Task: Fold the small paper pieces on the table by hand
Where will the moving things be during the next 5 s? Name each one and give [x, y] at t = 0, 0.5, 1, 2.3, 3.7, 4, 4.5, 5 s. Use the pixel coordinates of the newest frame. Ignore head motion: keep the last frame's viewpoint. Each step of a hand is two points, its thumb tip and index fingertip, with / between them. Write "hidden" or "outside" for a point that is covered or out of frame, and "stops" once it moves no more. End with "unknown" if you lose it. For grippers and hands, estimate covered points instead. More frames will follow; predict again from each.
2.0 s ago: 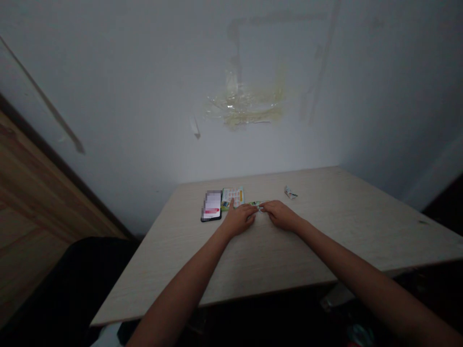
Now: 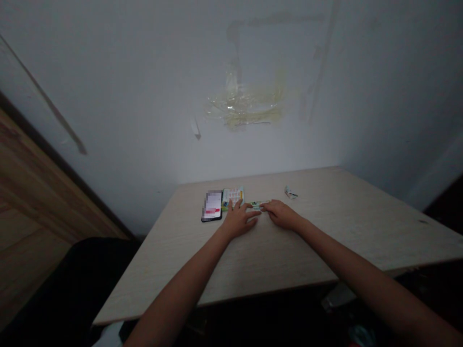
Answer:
left hand: [256, 221]/[261, 213] [256, 219]/[261, 213] [254, 217]/[259, 212] [252, 211]/[253, 208] [252, 211]/[254, 209] [253, 209]/[253, 211] [255, 211]/[253, 211] [261, 215]/[254, 209]

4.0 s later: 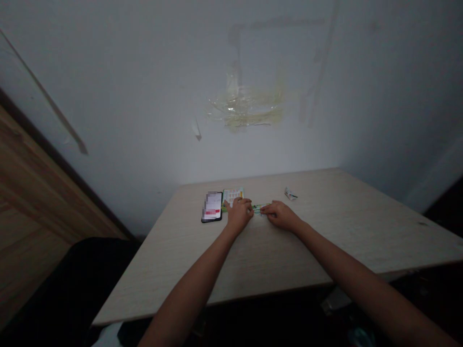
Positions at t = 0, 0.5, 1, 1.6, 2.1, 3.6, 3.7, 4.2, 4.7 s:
left hand: [252, 210]/[253, 212] [254, 212]/[253, 212] [261, 216]/[254, 210] [261, 216]/[254, 210] [259, 218]/[260, 215] [257, 214]/[258, 214] stops

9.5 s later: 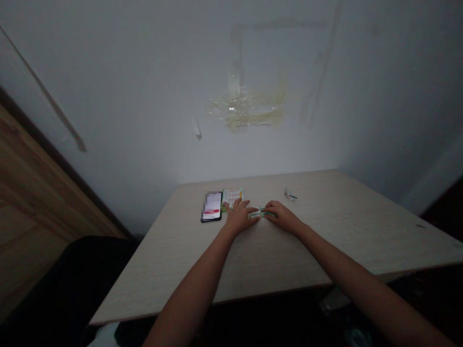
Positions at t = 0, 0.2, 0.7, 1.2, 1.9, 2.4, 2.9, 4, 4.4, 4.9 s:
right hand: [265, 217]/[260, 213] [265, 217]/[261, 214] [264, 217]/[261, 215] [264, 216]/[261, 216] [264, 215]/[263, 215] [264, 213]/[265, 213] [264, 210]/[267, 211] [265, 211]/[265, 209] [267, 209]/[267, 207] [269, 208]/[267, 205]

